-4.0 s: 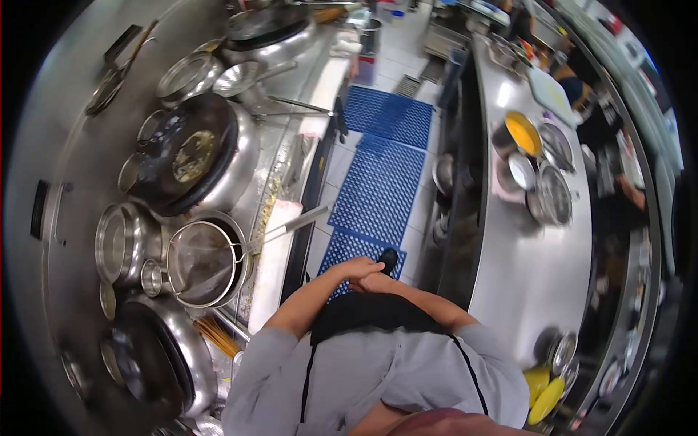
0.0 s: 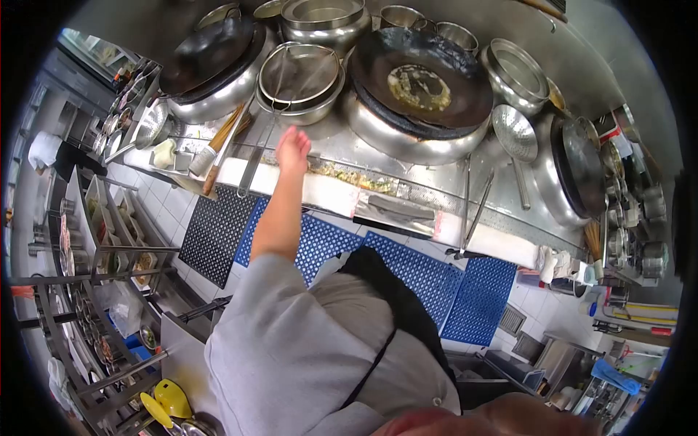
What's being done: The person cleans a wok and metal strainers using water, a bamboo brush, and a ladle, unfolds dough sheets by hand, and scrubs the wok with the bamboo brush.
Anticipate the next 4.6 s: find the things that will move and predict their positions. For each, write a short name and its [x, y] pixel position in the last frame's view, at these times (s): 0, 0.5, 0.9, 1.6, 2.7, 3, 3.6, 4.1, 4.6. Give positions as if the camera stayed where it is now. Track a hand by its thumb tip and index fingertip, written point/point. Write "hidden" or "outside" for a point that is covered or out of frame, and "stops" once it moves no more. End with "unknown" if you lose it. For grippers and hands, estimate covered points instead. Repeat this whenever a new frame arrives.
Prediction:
long-handled wire mesh strainer: [299, 74] [276, 22] [284, 33] [299, 77] stops
left hand: [281, 137]/[289, 136] [223, 112]/[239, 94] [247, 134]/[258, 114] [367, 234]/[377, 243] [419, 355]/[409, 341] [443, 355]/[431, 340] [465, 377]/[456, 364] [489, 346]/[480, 338] [499, 316]/[492, 306]
right hand: outside/[573, 424] [421, 299]/[420, 297] [420, 319]/[419, 318] [394, 302]/[389, 303] [404, 316]/[403, 315] [425, 315]/[424, 313] [454, 338]/[452, 335] [469, 353]/[465, 352] [461, 346]/[454, 342]

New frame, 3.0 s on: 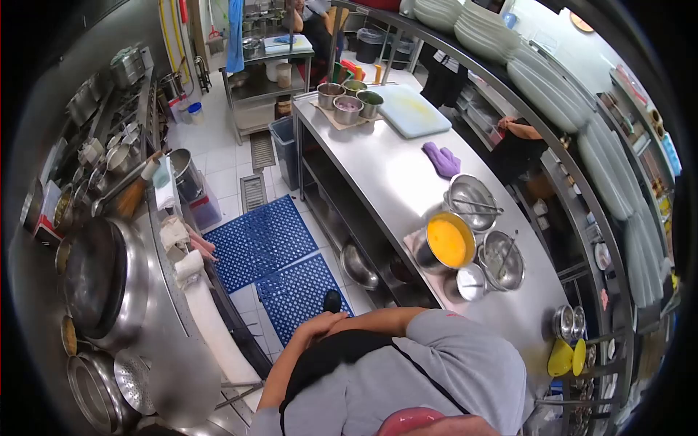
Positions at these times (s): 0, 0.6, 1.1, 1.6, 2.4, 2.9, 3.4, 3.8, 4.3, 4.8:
left hand: [347, 313]/[343, 325] [342, 256]/[339, 271] [295, 242]/[296, 255] [261, 244]/[260, 256] [259, 227]/[261, 227] [298, 235]/[300, 232] [303, 236]/[305, 241] [327, 231]/[337, 245] [373, 338]/[373, 343] [394, 412]/[389, 412]
right hand: [328, 338]/[326, 335] [318, 290]/[317, 290] [316, 253]/[318, 255] [318, 269]/[320, 276] [336, 271]/[335, 283] [342, 314]/[342, 319] [336, 306]/[336, 312] [335, 308]/[333, 315] [356, 343]/[354, 347] [355, 389]/[349, 390]

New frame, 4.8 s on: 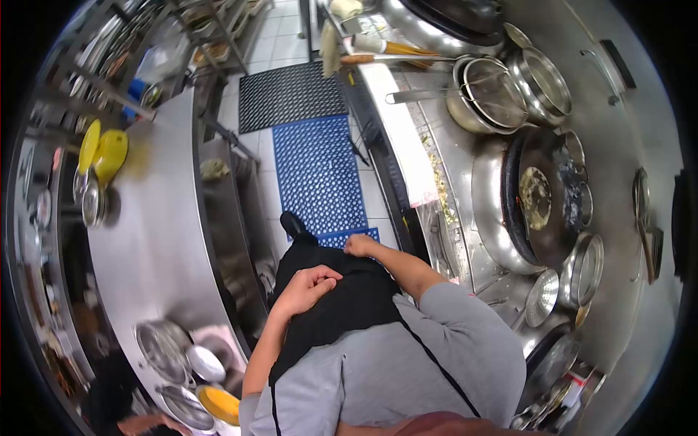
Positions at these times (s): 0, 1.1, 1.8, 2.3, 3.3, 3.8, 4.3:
steel ladle with wooden handle: [464, 59] [464, 59] [465, 54] [510, 23] [536, 49] [465, 9] [557, 64]
left hand: [334, 282]/[338, 278] [315, 76]/[323, 79] [323, 41]/[333, 56] [307, 53]/[310, 59] [280, 52]/[277, 57] [300, 45]/[302, 49] [290, 41]/[290, 44]
right hand: [344, 252]/[348, 250] [352, 93]/[347, 94] [371, 67]/[376, 72] [404, 27]/[412, 31] [535, 29]/[532, 28] [454, 4]/[450, 11] [525, 61]/[528, 65]

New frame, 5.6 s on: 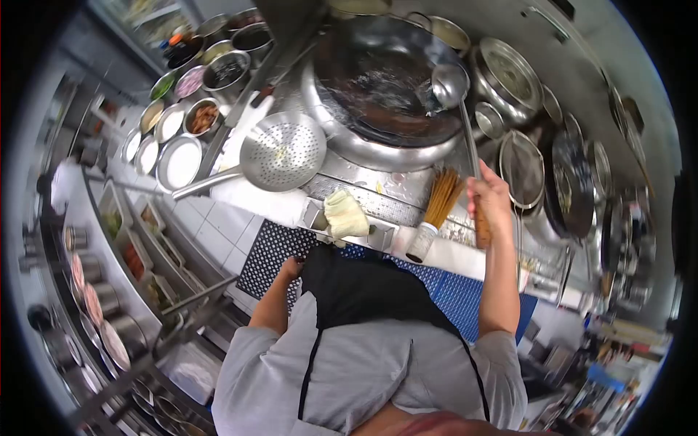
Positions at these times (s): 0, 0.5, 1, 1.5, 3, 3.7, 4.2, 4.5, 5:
steel ladle with wooden handle: [448, 84] [481, 157] [467, 181] stops
two-handled steel colander: hidden hidden outside outside [355, 188] [273, 144] stops
metal tongs: hidden hidden outside outside [361, 208] [288, 147] [273, 140] [300, 134] [380, 96]
left hand: [303, 266]/[303, 263] [309, 259]/[307, 259] [378, 293]/[375, 295] [430, 349]/[427, 348] [257, 202]/[280, 169] [245, 166]/[236, 152] [235, 163]/[232, 159] [224, 174]/[229, 170] [217, 177]/[221, 171]
right hand: [472, 179]/[477, 162] [436, 273]/[458, 256] [439, 297]/[455, 290] outside [384, 233]/[385, 216] [312, 150]/[320, 136] [306, 149]/[310, 153] [358, 145]/[334, 164] [412, 108]/[424, 113]

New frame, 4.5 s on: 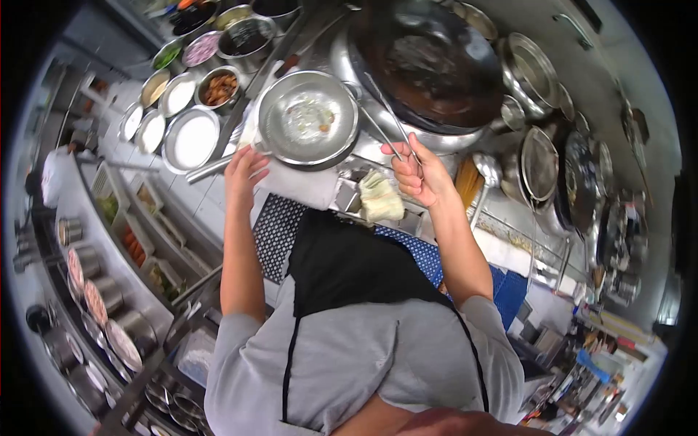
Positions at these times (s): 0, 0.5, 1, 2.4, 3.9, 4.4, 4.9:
bamboo wok brush: [466, 185] [466, 185] [461, 192] [451, 76] [451, 75] [456, 69] [462, 76]
metal tongs: [388, 122] [442, 87] [474, 83] [474, 83] [425, 65] [420, 51] [413, 56]
left hand: [250, 151]/[253, 147] [243, 155]/[245, 148] [287, 149]/[287, 140] [374, 174]/[382, 165] [396, 71]/[396, 69] [391, 50]/[396, 55] [393, 40]/[379, 45]
right hand: [416, 133]/[387, 150] [455, 97]/[464, 103] [450, 226]/[470, 206] [471, 92]/[474, 86] [477, 99]/[476, 87] [471, 97]/[474, 84] [490, 103]/[489, 89]

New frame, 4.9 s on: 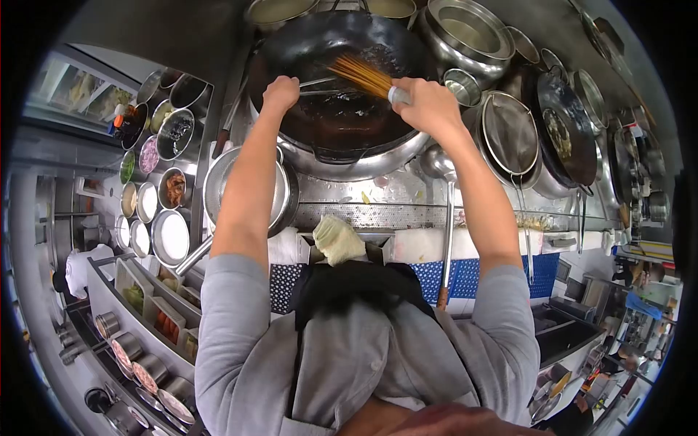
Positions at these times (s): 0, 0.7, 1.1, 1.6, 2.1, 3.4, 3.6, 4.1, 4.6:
bamboo wok brush: [373, 82] [373, 89] [372, 103] [354, 104] [360, 105] [376, 97] [374, 101] [386, 117] [382, 98]
metal tongs: [317, 86] [322, 93] [323, 99] [308, 96] [315, 95] [322, 93] [318, 98] [329, 96] [331, 97]
left hand: [295, 78]/[287, 88] [297, 83]/[289, 88] [308, 88]/[296, 89] [301, 89]/[294, 88] [305, 99]/[296, 101] [297, 98]/[291, 108] [296, 97]/[288, 107] [305, 118]/[301, 104] [295, 110]/[301, 102]
right hand: [402, 105]/[399, 87] [393, 122]/[394, 102] [392, 121]/[389, 106] [385, 123]/[385, 105] [386, 123]/[387, 102] [388, 116]/[390, 107] [395, 119]/[398, 106] [417, 125]/[413, 113] [392, 120]/[395, 111]

